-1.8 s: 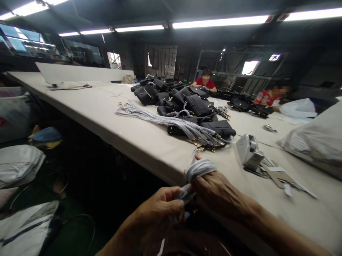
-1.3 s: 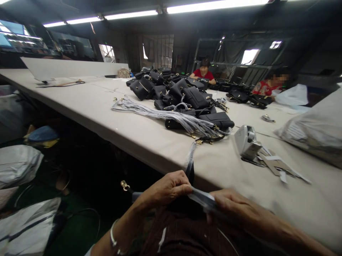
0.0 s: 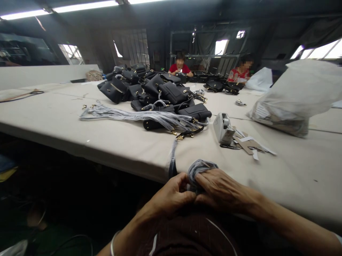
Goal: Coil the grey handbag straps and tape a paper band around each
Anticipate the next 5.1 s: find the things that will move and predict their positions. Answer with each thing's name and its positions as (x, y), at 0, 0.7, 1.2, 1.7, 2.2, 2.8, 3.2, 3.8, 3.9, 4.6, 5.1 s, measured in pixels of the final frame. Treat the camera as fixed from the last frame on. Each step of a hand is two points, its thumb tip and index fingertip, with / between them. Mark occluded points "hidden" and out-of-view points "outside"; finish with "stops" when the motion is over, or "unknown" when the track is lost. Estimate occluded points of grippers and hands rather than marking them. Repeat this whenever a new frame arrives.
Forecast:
grey wrapped handbag strap: (200, 171) (223, 164) (218, 159) (218, 161) (218, 161) (210, 147) (212, 150) (227, 159) (228, 161) (223, 160) (227, 163)
white and brown paper band: hidden hidden hidden hidden (248, 138) (231, 168) (221, 158) (219, 154) (220, 157) (216, 165) (218, 169)
left hand: (199, 196)/(199, 185) (213, 176)/(223, 170) (216, 169)/(216, 167) (214, 168)/(217, 167) (215, 167)/(216, 167) (207, 150)/(208, 154) (208, 153)/(204, 155) (224, 167)/(221, 164) (224, 168)/(221, 167) (220, 170)/(220, 171) (222, 171)/(221, 179)
right hand: (195, 196)/(199, 189) (217, 182)/(214, 180) (222, 172)/(218, 162) (241, 149)/(238, 150) (242, 147)/(244, 146) (239, 168)/(240, 175) (227, 158)/(228, 166) (227, 164)/(218, 164) (229, 167)/(220, 167) (219, 168)/(215, 165) (222, 176)/(219, 171)

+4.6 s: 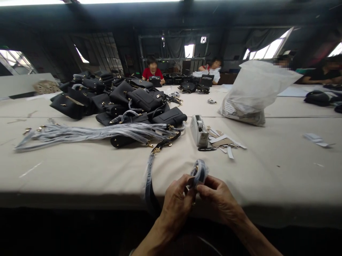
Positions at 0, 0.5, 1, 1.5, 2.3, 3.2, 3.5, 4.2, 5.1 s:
grey wrapped handbag strap: (199, 174) (203, 178) (204, 174) (205, 171) (191, 164) (180, 162) (182, 160) (181, 164) (179, 163)
white and brown paper band: (192, 182) (195, 187) (196, 185) (202, 181) (186, 168) (174, 163) (175, 162) (175, 166) (173, 165)
left hand: (197, 187)/(198, 188) (198, 191)/(199, 200) (195, 183)/(199, 188) (196, 195)/(202, 180) (188, 168)/(184, 168) (176, 163)/(175, 163) (178, 161)/(176, 162) (177, 165)/(175, 165) (175, 165)/(173, 164)
right hand: (195, 187)/(192, 180) (199, 197)/(196, 188) (200, 188)/(195, 181) (207, 178)/(201, 180) (202, 156)/(201, 163) (205, 135)/(209, 138) (203, 141)/(206, 143) unknown

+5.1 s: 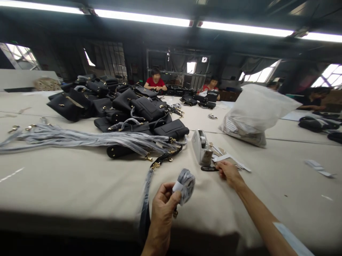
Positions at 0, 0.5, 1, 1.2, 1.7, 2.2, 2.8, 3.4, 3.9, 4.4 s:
grey wrapped handbag strap: (185, 186) (181, 186) (178, 188) (180, 190) (186, 194) (202, 210) (203, 212) (193, 221) (196, 150) hidden
grey wrapped handbag strap: (146, 199) (146, 199) (146, 199) (146, 199) (146, 199) (146, 199) (146, 199) (146, 199) (146, 199) (147, 192)
white and brown paper band: (178, 188) (179, 192) (178, 195) (183, 199) (186, 202) (198, 213) (198, 212) (193, 219) (195, 148) hidden
left hand: (181, 189)/(177, 186) (180, 197)/(179, 193) (180, 200)/(178, 196) (182, 203)/(181, 198) (186, 206)/(186, 201) (199, 218)/(187, 206) (197, 218)/(199, 209) (191, 230)/(185, 195) (176, 220)/(177, 197) (143, 191)/(146, 187)
right hand: (212, 159)/(218, 164) (179, 193)/(187, 204) (181, 199)/(187, 204) (184, 201)/(186, 196) (186, 199)/(193, 197) (201, 201)/(203, 182) (203, 204)/(201, 185) (200, 237)/(182, 202) (206, 146)/(204, 146) (175, 202)/(170, 200)

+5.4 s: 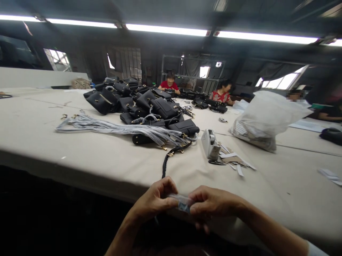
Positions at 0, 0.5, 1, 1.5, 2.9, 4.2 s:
grey wrapped handbag strap: (182, 203) (211, 175) (212, 188) (194, 221) (194, 182) (191, 209)
left hand: (179, 205)/(173, 197) (207, 202)/(207, 197) (212, 222)/(218, 230) (184, 205)/(182, 210) (180, 188)/(183, 188) (184, 199)/(181, 215)
right hand: (191, 219)/(189, 223) (219, 181)/(212, 181) (210, 199)/(199, 194) (200, 231)/(201, 245) (205, 172)/(183, 175) (200, 200)/(192, 230)

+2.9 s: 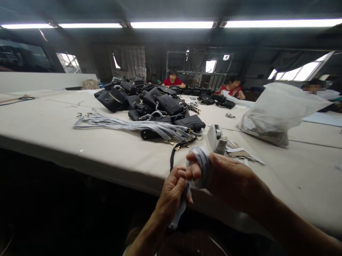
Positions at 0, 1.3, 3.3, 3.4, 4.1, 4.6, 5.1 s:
grey wrapped handbag strap: (199, 168) (197, 192) (199, 167) stops
left hand: (187, 174)/(190, 175) (190, 184)/(188, 198) (194, 175)/(194, 172) (194, 174)/(200, 168) (197, 175)/(197, 175) (196, 174)/(197, 174) (196, 173)/(201, 173)
right hand: (210, 155)/(189, 158) (205, 183)/(198, 208) (196, 184)/(198, 179) (196, 183)/(195, 177) (203, 176)/(200, 172) (216, 160)/(215, 158) (237, 162)/(234, 162)

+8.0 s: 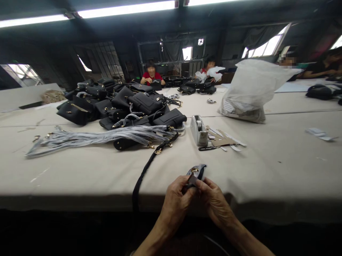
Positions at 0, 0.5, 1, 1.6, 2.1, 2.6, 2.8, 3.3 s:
grey wrapped handbag strap: (196, 174) (200, 177) (201, 173) (183, 163) (177, 160) (172, 161) stops
white and brown paper band: (192, 181) (192, 184) (194, 177) (179, 169) (173, 165) (166, 162) (168, 164) (172, 172)
left hand: (196, 186)/(199, 184) (186, 180)/(191, 181) (188, 191)/(194, 175) (181, 168)/(178, 168) (173, 164)/(172, 163) (166, 163)/(166, 160) (167, 165)/(168, 162) (172, 174)/(172, 171)
right hand: (197, 180)/(193, 176) (194, 185)/(191, 182) (195, 179)/(191, 176) (192, 158)/(193, 167) (202, 127)/(203, 131) (207, 140)/(211, 143) (201, 145)/(203, 148) (173, 172)/(179, 178)

